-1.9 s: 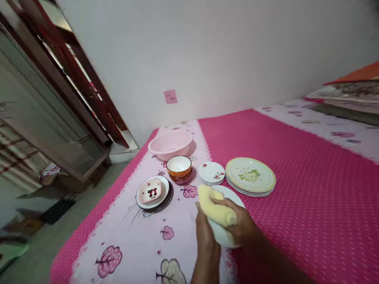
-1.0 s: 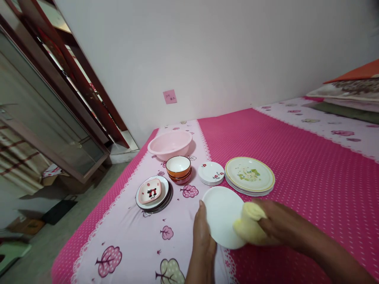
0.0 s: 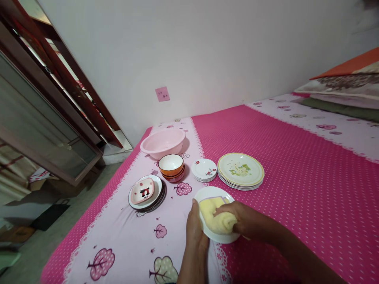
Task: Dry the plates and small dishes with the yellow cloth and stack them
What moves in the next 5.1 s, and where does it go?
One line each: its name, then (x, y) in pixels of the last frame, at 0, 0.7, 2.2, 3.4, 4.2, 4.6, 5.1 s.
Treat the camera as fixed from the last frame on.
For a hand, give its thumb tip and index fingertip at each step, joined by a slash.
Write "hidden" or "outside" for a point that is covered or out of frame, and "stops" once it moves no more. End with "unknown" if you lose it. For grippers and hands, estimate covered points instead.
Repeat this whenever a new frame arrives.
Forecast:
plain white plate: (216, 214) (211, 213) (228, 227) (225, 217) (195, 203) (197, 197) (213, 211)
yellow cloth: (225, 204) (243, 218) (230, 197) (237, 199) (216, 205) (219, 205) (232, 199)
left hand: (197, 197)/(211, 196) (196, 198)/(208, 197) (212, 202)/(216, 197) (204, 200)/(210, 196) (176, 200)/(181, 194) (183, 198)/(183, 191) (196, 198)/(201, 198)

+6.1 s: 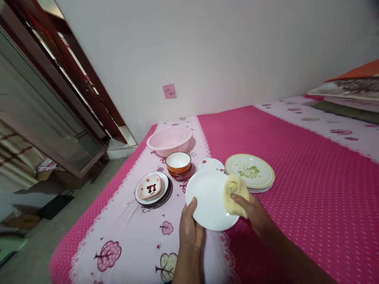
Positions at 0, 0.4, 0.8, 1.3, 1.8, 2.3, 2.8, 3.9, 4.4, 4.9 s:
plain white plate: (213, 200) (216, 207) (203, 201) (209, 198) (213, 207) (196, 197) (194, 196) (207, 195) (242, 173) (261, 171)
yellow cloth: (236, 195) (235, 196) (225, 200) (233, 195) (236, 195) (230, 206) (246, 191) (249, 203) stops
left hand: (196, 196)/(198, 191) (193, 198)/(199, 195) (184, 201)/(192, 197) (194, 198)/(196, 194) (192, 199)/(195, 195) (179, 200)/(183, 195) (176, 200)/(179, 195) (188, 195)/(192, 188) (199, 194)/(199, 186) (197, 197)/(200, 192)
right hand: (230, 194)/(227, 189) (230, 194)/(227, 189) (220, 198)/(218, 195) (225, 196)/(221, 192) (229, 196)/(224, 193) (225, 210)/(222, 214) (250, 204)/(249, 194) (228, 200)/(224, 204) (261, 180)/(259, 188) (273, 178)/(274, 184)

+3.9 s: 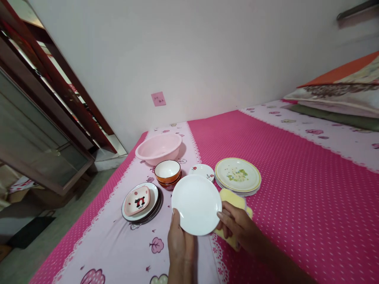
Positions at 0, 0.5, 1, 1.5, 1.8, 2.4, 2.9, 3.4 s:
plain white plate: (197, 205) (230, 180) (248, 176) (241, 174) (239, 173) stops
left hand: (178, 206)/(182, 198) (188, 205)/(189, 196) (187, 208)/(190, 202) (188, 209)/(191, 204) (188, 209)/(192, 204) (192, 209)/(195, 205) stops
right hand: (217, 210)/(213, 213) (248, 186)/(247, 193) (259, 182)/(261, 188) (249, 184)/(257, 187) (249, 184)/(255, 188) (252, 184)/(251, 185) (251, 184)/(250, 184) (249, 185)/(248, 184)

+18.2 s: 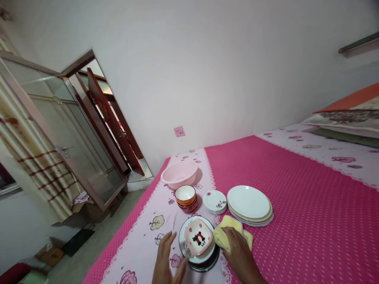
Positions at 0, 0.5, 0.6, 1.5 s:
pink square cat dish: (198, 237) (201, 236) (202, 235) (193, 227)
left hand: (181, 255)/(176, 235) (207, 261)/(199, 218) (208, 260)/(199, 219) (198, 236)/(191, 208)

